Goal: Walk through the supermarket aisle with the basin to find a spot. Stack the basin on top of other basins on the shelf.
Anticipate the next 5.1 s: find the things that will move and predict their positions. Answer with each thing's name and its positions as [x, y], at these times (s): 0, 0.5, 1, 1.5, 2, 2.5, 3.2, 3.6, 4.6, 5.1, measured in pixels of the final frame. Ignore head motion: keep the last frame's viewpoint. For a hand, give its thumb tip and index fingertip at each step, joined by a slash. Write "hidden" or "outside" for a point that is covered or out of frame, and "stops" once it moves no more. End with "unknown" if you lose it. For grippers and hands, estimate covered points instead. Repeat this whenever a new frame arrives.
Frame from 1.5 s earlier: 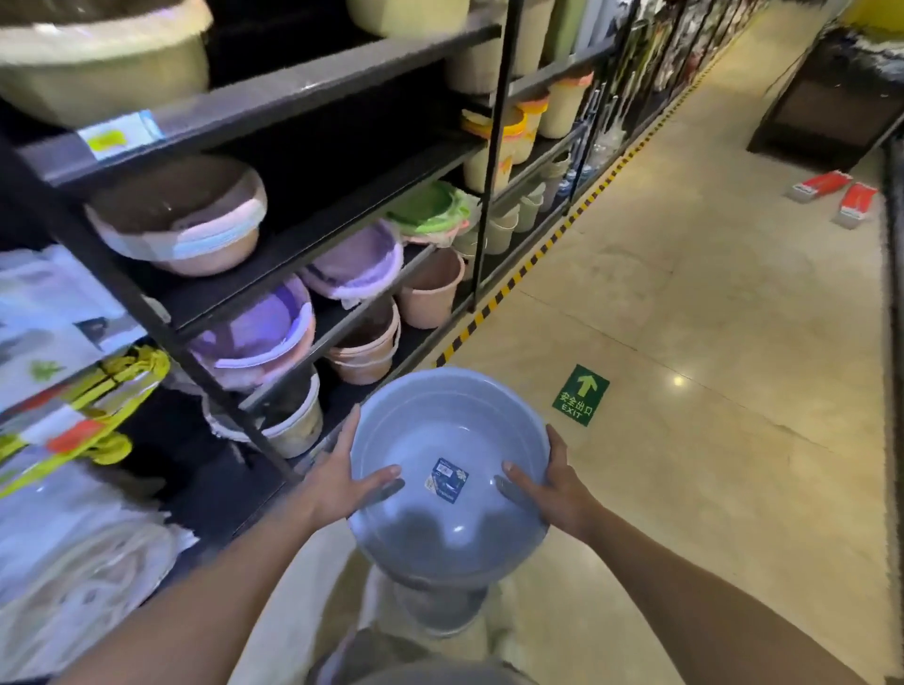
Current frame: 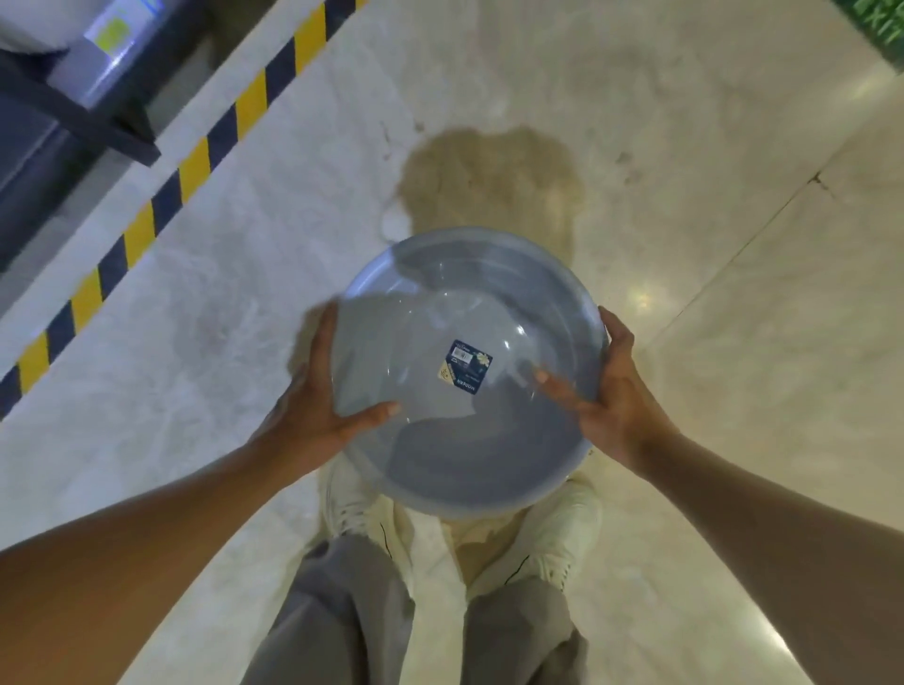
stack of plastic basins with a blue one on top: [468, 370] [467, 391] [474, 362] hidden hidden hidden hidden hidden hidden hidden
left hand: [400, 408]/[328, 295] [408, 426]/[341, 325] [388, 381]/[310, 241] unknown
right hand: [539, 371]/[594, 308] [524, 408]/[590, 331] [564, 361]/[632, 259] unknown

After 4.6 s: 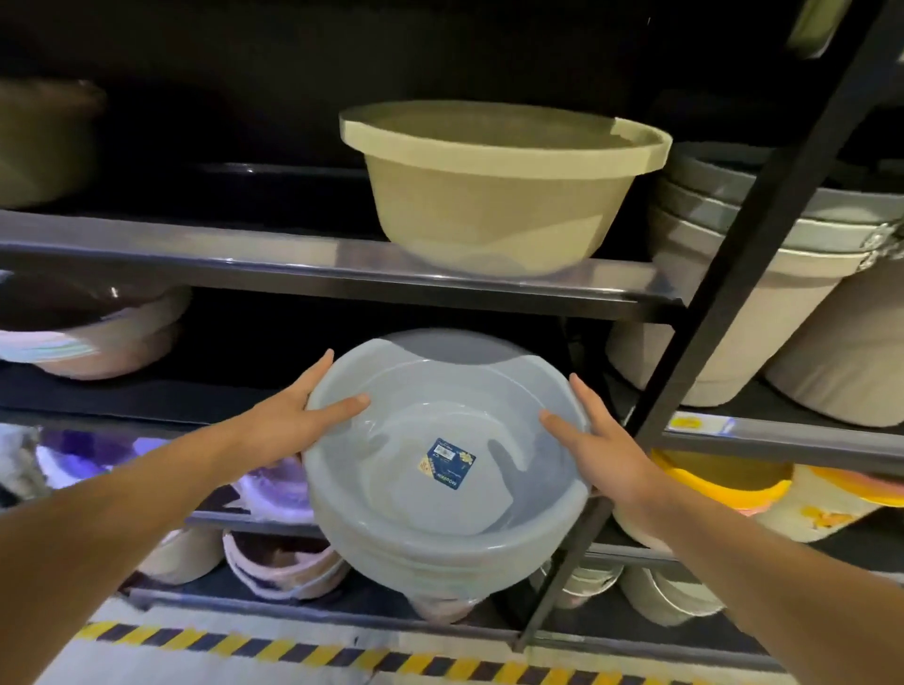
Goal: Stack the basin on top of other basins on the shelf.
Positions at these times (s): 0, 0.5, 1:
stack of plastic basins with a blue one on top: [446, 462] [451, 413] [459, 366]
left hand: [368, 393]/[329, 339] [400, 371]/[366, 377] [403, 335]/[390, 339]
right hand: [543, 407]/[576, 368] [517, 371]/[539, 363] [515, 322]/[536, 308]

